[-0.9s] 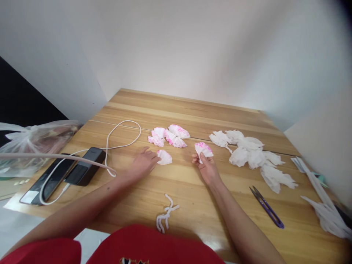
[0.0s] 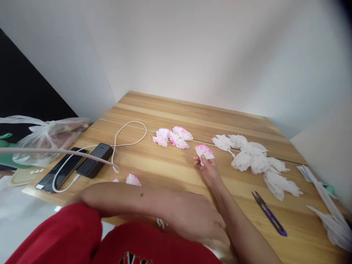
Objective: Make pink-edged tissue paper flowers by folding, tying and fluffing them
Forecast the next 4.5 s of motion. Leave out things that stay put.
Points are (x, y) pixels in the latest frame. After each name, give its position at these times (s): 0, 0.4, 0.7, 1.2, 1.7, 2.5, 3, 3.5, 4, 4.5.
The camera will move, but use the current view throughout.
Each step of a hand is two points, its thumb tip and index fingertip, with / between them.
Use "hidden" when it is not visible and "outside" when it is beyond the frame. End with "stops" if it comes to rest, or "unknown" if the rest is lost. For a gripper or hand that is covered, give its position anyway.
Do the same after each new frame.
pink-edged tissue paper flower: (204, 153) (205, 152) (205, 152) (205, 152) (206, 152) (203, 129) (198, 133) (186, 122) (196, 136) (202, 131)
left hand: (217, 252)/(221, 252) outside (228, 260)/(224, 261) (214, 233)/(222, 235) (211, 215)/(221, 217) (198, 139)/(195, 147) (194, 142)/(189, 150) (191, 132)/(190, 141) (193, 146)/(187, 151) (191, 141)/(189, 149)
right hand: (202, 155)/(198, 157) (202, 156)/(199, 157) (202, 156)/(199, 157) (202, 156)/(198, 158) (204, 156)/(199, 155) (197, 134)/(188, 135) (194, 140)/(194, 148) (197, 138)/(198, 125) (195, 143)/(194, 141) (196, 139)/(196, 145)

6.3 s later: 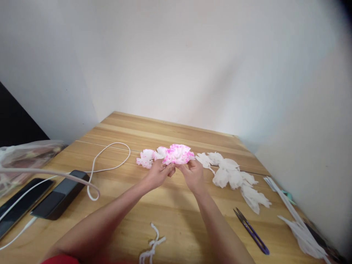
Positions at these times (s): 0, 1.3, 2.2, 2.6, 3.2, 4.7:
pink-edged tissue paper flower: (179, 155) (170, 147) (178, 157) (176, 157) (173, 149) (176, 160)
left hand: (176, 163)/(168, 174) (171, 156)/(169, 167) (167, 150)/(174, 157) (176, 162)/(174, 155) (166, 149)/(171, 152) (180, 166)/(173, 167)
right hand: (176, 162)/(176, 163) (175, 161)/(173, 154) (178, 163)/(181, 147) (176, 161)/(180, 144) (178, 159)/(177, 151) (186, 171)/(179, 166)

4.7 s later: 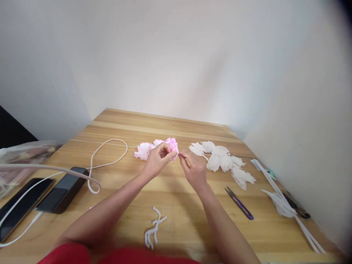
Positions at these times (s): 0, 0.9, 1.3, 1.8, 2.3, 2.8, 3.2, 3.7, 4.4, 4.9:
pink-edged tissue paper flower: (172, 147) (177, 159) (178, 158) (180, 158) (181, 157) (179, 159) (179, 162) (181, 165) (180, 164) (184, 166)
left hand: (176, 152)/(170, 154) (180, 164)/(176, 164) (179, 164)/(178, 166) (183, 167)/(178, 163) (175, 161)/(174, 157) (179, 165)/(177, 161) (176, 164)/(175, 163) (177, 169)/(178, 168) (176, 163)/(176, 165) (175, 159)/(174, 156)
right hand: (181, 157)/(176, 153) (187, 170)/(181, 166) (187, 165)/(183, 160) (187, 169)/(183, 166) (191, 162)/(186, 162) (185, 162)/(182, 158) (185, 164)/(182, 163) (186, 163)/(183, 163) (185, 163)/(183, 163) (188, 162)/(185, 165)

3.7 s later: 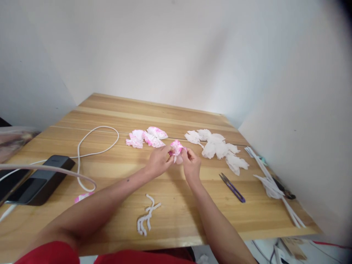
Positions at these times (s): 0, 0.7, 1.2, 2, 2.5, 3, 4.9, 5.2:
pink-edged tissue paper flower: (177, 152) (175, 151) (179, 152) (178, 153) (174, 150) (175, 151) (171, 145) (170, 146)
left hand: (173, 155)/(174, 154) (172, 149)/(171, 152) (170, 145)/(169, 142) (170, 150)/(172, 147) (175, 152)/(174, 157) (171, 149)/(166, 157) (170, 147)/(168, 148) (169, 147)/(166, 149)

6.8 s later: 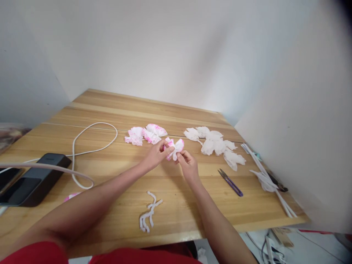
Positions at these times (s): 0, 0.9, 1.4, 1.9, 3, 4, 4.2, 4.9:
left hand: (174, 147)/(169, 151) (168, 147)/(165, 152) (171, 150)/(168, 154) (169, 148)/(164, 157) (176, 157)/(169, 160) (172, 152)/(168, 162) (168, 146)/(167, 159) (171, 151)/(169, 154)
right hand: (177, 154)/(176, 157) (183, 151)/(178, 151) (182, 151)/(181, 153) (177, 154)/(175, 154) (178, 155)/(174, 153) (184, 150)/(181, 153) (191, 148)/(179, 147) (178, 153)/(175, 152)

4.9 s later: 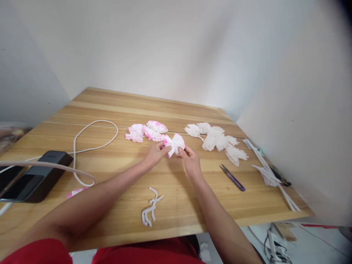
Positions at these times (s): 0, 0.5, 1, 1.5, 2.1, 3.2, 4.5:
pink-edged tissue paper flower: (174, 144) (175, 144) (175, 146) (178, 151) (174, 146) (176, 151) (174, 144)
left hand: (172, 147)/(170, 150) (171, 146)/(169, 150) (177, 153)/(166, 157) (174, 152)/(168, 159) (169, 143)/(170, 155) (176, 153)/(168, 160) (173, 144)/(168, 150)
right hand: (179, 149)/(176, 148) (179, 148)/(178, 147) (179, 149)/(179, 153) (182, 146)/(179, 148) (187, 145)/(185, 139) (181, 148)/(179, 152) (178, 150)/(180, 142)

